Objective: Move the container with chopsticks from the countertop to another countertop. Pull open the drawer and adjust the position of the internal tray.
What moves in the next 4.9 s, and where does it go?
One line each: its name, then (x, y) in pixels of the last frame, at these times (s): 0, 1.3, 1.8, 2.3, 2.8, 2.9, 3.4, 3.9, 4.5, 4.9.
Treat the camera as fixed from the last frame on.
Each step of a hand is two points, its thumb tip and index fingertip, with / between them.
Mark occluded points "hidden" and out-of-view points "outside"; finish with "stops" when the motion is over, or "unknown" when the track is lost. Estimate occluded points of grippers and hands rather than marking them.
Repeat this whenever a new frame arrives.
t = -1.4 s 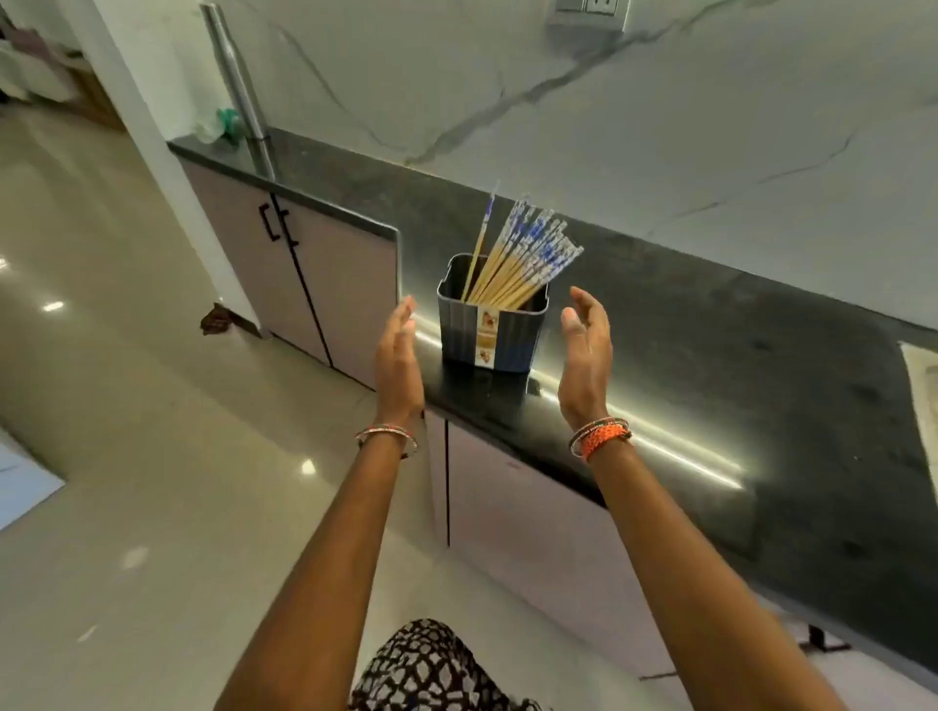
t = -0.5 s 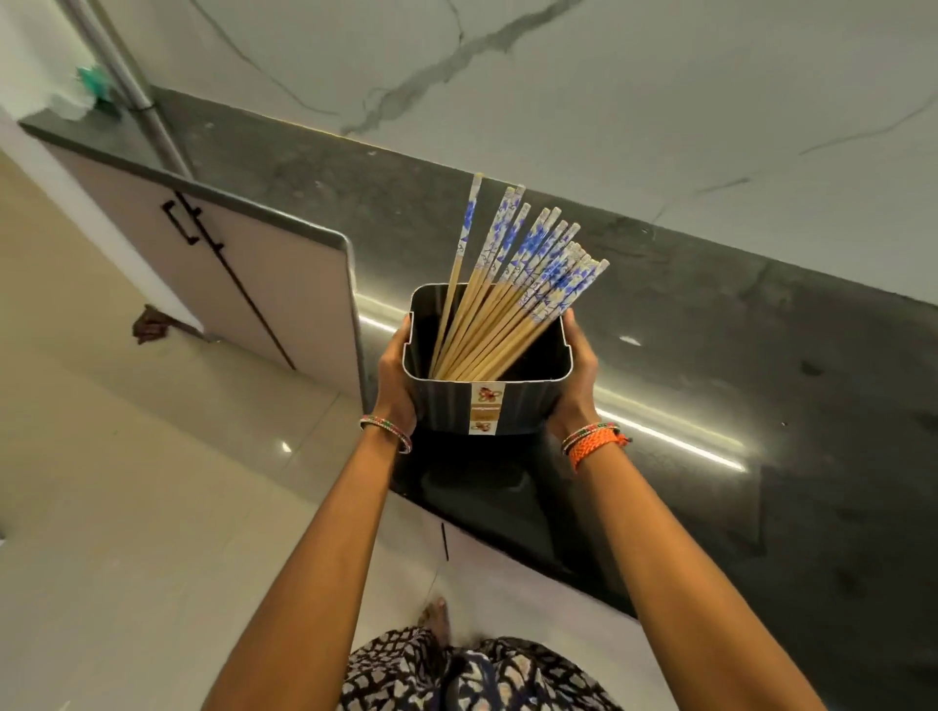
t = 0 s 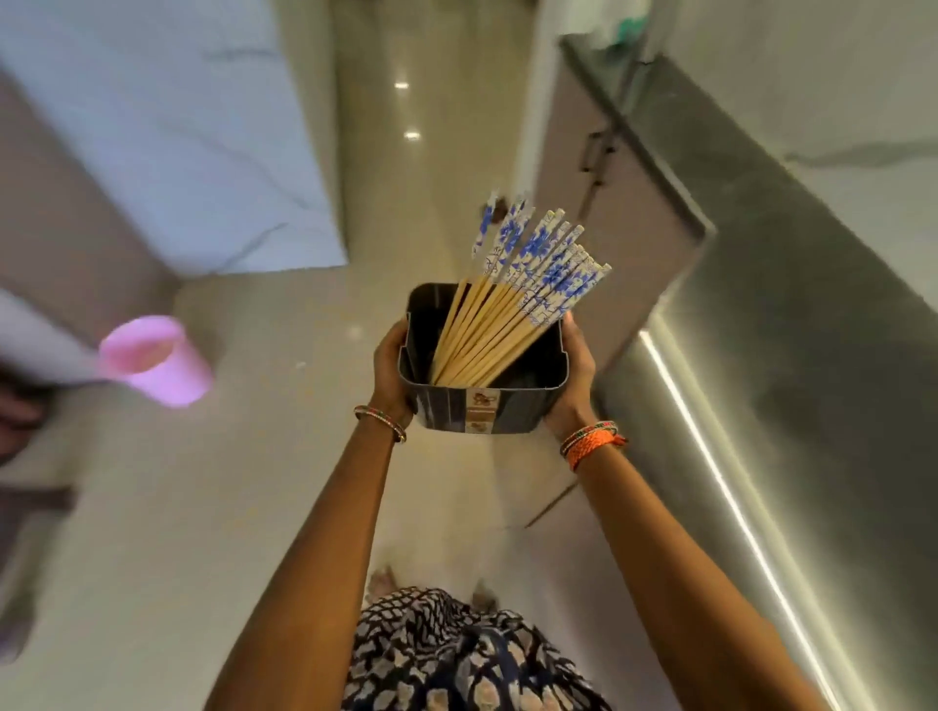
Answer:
dark ribbed chopstick container: (484, 374) outside hidden hidden hidden hidden hidden hidden hidden hidden
right hand: (559, 312)/(521, 312) outside unknown

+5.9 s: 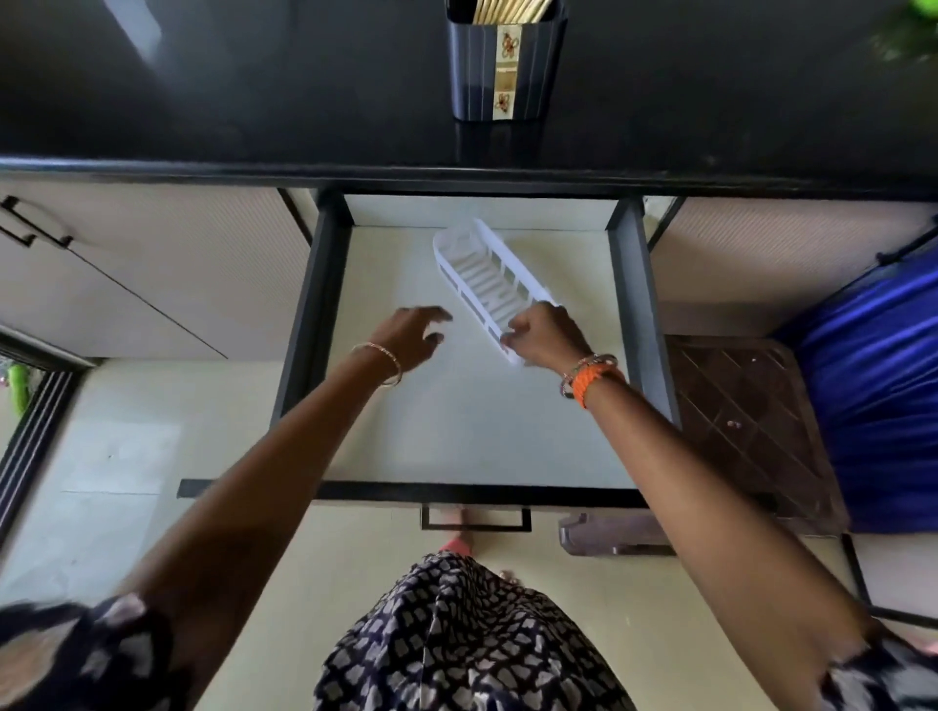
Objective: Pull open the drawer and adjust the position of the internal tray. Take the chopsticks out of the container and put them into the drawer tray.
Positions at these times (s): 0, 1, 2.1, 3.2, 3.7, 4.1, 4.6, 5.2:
white slotted plastic tray: (492, 287) (489, 377) stops
pair of blue-patterned wooden chopsticks: hidden hidden hidden outside outside (521, 338) (496, 378) (476, 396)
left hand: (438, 333)/(448, 315) (413, 408)/(415, 406) (438, 43)/(467, 42) (446, 27)/(460, 5) (515, 22)/outside (406, 349)/(397, 346) (398, 390)/(399, 394) (396, 381)/(399, 398)
right hand: (505, 339)/(516, 351) (559, 411)/(543, 413) (598, 4)/(578, 3) outside outside (590, 325)/(589, 331) (554, 356)/(554, 357) (535, 383)/(546, 373)

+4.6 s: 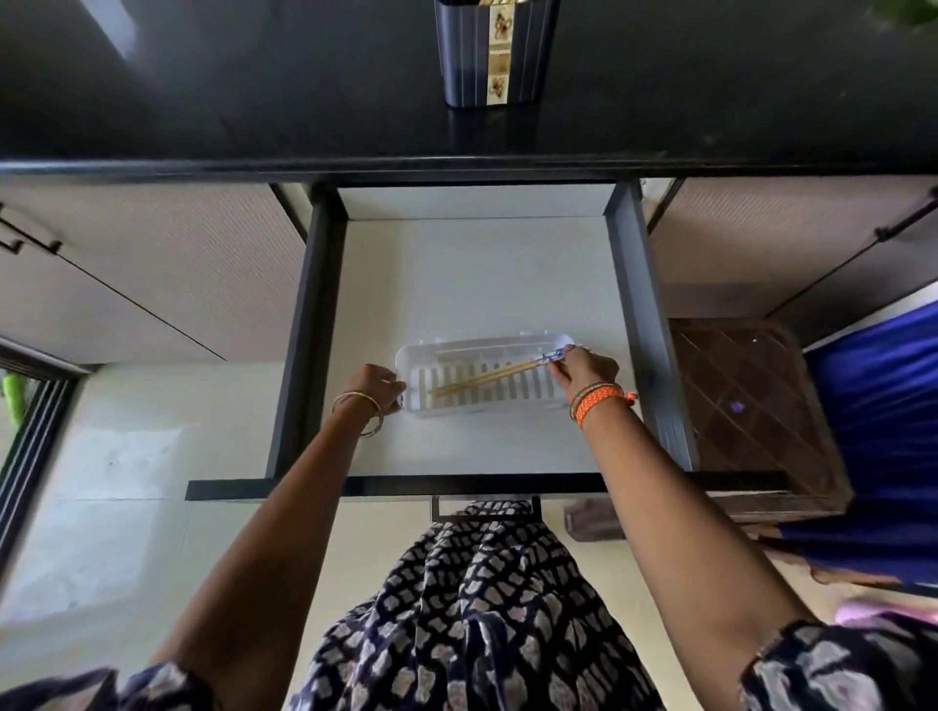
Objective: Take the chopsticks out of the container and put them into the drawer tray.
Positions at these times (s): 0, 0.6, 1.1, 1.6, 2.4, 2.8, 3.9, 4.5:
pair of blue-patterned wooden chopsticks: (501, 374) (480, 392) (468, 385) (477, 401) stops
pair of blue-patterned wooden chopsticks: hidden hidden hidden hidden outside outside (575, 50) (499, 364)
left hand: (401, 390)/(402, 394) (399, 381)/(403, 398) (399, 383)/(405, 399) (413, 301)/(399, 291) outside outside (415, 145)/(421, 133) (401, 371)/(406, 374)
right hand: (558, 349)/(558, 350) (539, 377)/(550, 366) (511, 383)/(479, 374) (519, 283)/(485, 286) outside outside (693, 68)/(697, 44) (585, 356)/(582, 345)

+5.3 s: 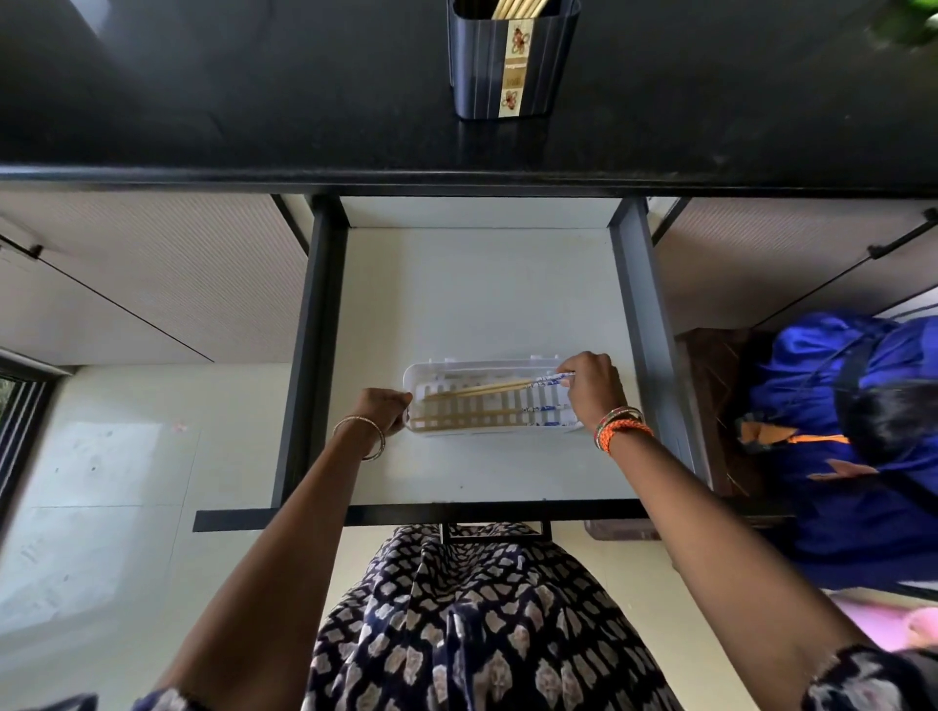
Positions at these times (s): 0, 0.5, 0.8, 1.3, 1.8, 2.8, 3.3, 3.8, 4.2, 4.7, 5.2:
pair of blue-patterned wooden chopsticks: (495, 387) (490, 392) (482, 398) (472, 415) (488, 417) stops
pair of blue-patterned wooden chopsticks: hidden hidden hidden hidden hidden outside outside (591, 97) (502, 374) (492, 376) (484, 398)
left hand: (408, 398)/(410, 405) (407, 399)/(412, 402) (406, 399)/(413, 400) (409, 399)/(413, 402) (428, 170)/(428, 163) (470, 22)/(472, 7) outside (433, 179)/(445, 163) (409, 385)/(414, 397) stops
right hand: (579, 380)/(561, 369) (561, 383)/(554, 379) (551, 400)/(540, 394) (507, 398)/(481, 400) (560, 156)/(535, 157) outside outside (711, 47)/(715, 30) (578, 354)/(575, 352) (558, 366)/(552, 356) (547, 394)/(547, 380)

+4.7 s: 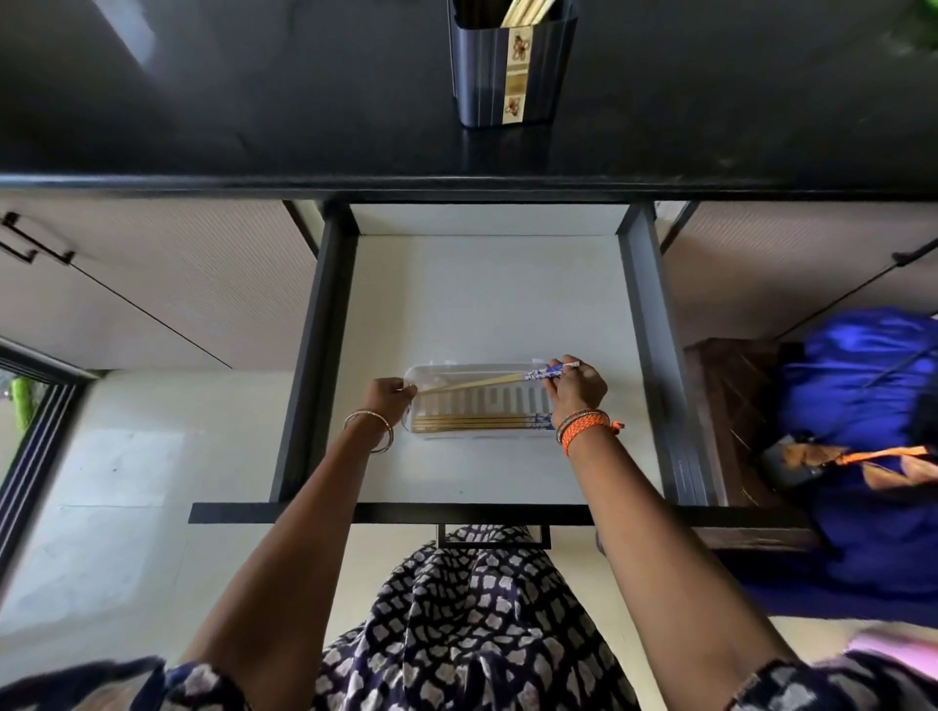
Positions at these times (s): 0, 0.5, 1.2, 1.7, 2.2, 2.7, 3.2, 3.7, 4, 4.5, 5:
pair of blue-patterned wooden chopsticks: (495, 381) (487, 403) (476, 409) (490, 416) (490, 416) (490, 416) (490, 416) (490, 416) (490, 416) (490, 416) hidden
pair of blue-patterned wooden chopsticks: hidden hidden hidden hidden outside outside outside outside (589, 23) (490, 338) (482, 397)
left hand: (412, 393)/(412, 403) (412, 390)/(419, 401) (412, 390)/(419, 397) (473, 27)/(491, 8) (482, 10)/(495, 10) (482, 5)/(494, 11) (482, 5)/(494, 4) outside (570, 60)/(541, 75) (447, 297)/(433, 279) (408, 392)/(408, 404)
right hand: (561, 370)/(555, 360) (550, 398)/(549, 384) (509, 409)/(485, 395) outside outside outside outside outside outside (527, 345)/(508, 331) (519, 399)/(492, 384)

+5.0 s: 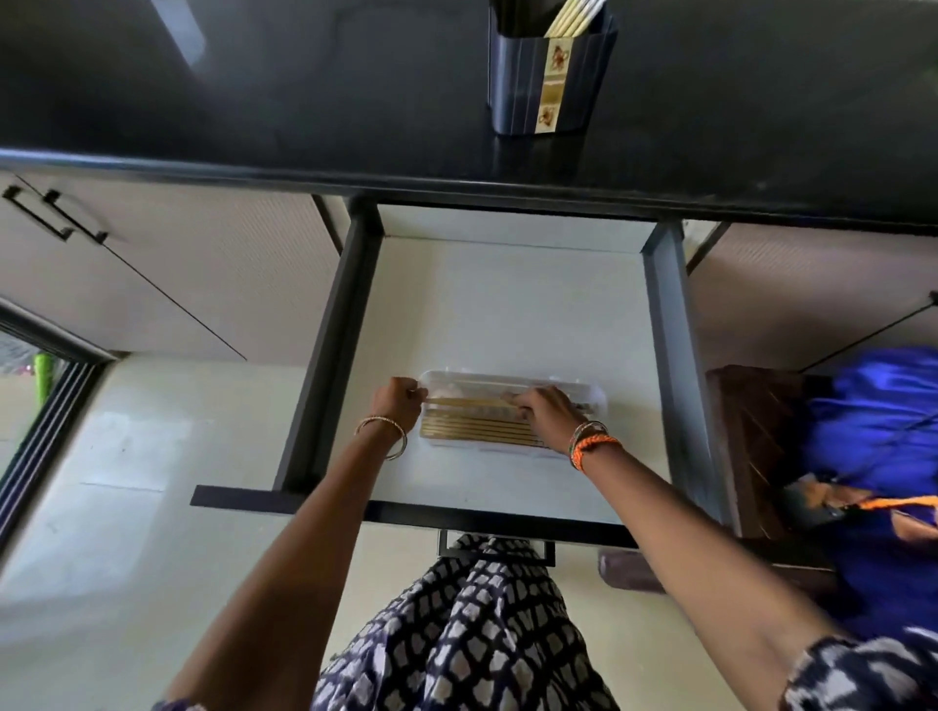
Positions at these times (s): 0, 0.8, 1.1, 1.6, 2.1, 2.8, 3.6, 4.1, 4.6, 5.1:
pair of blue-patterned wooden chopsticks: hidden hidden hidden hidden outside outside (511, 280) (510, 394) (503, 387) (517, 345)
left hand: (421, 392)/(420, 405) (431, 346)/(422, 331) (488, 207)/(492, 191) (519, 13)/outside (512, 51)/(506, 11) outside (502, 304)/(510, 312) (422, 382)/(421, 382) (421, 376)/(424, 365) (524, 32)/(541, 10)
right hand: (533, 408)/(506, 392) (540, 377)/(522, 379) (575, 227)/(554, 226) outside outside outside (602, 253)/(589, 235) (541, 399)/(514, 387) (529, 389)/(508, 381) outside

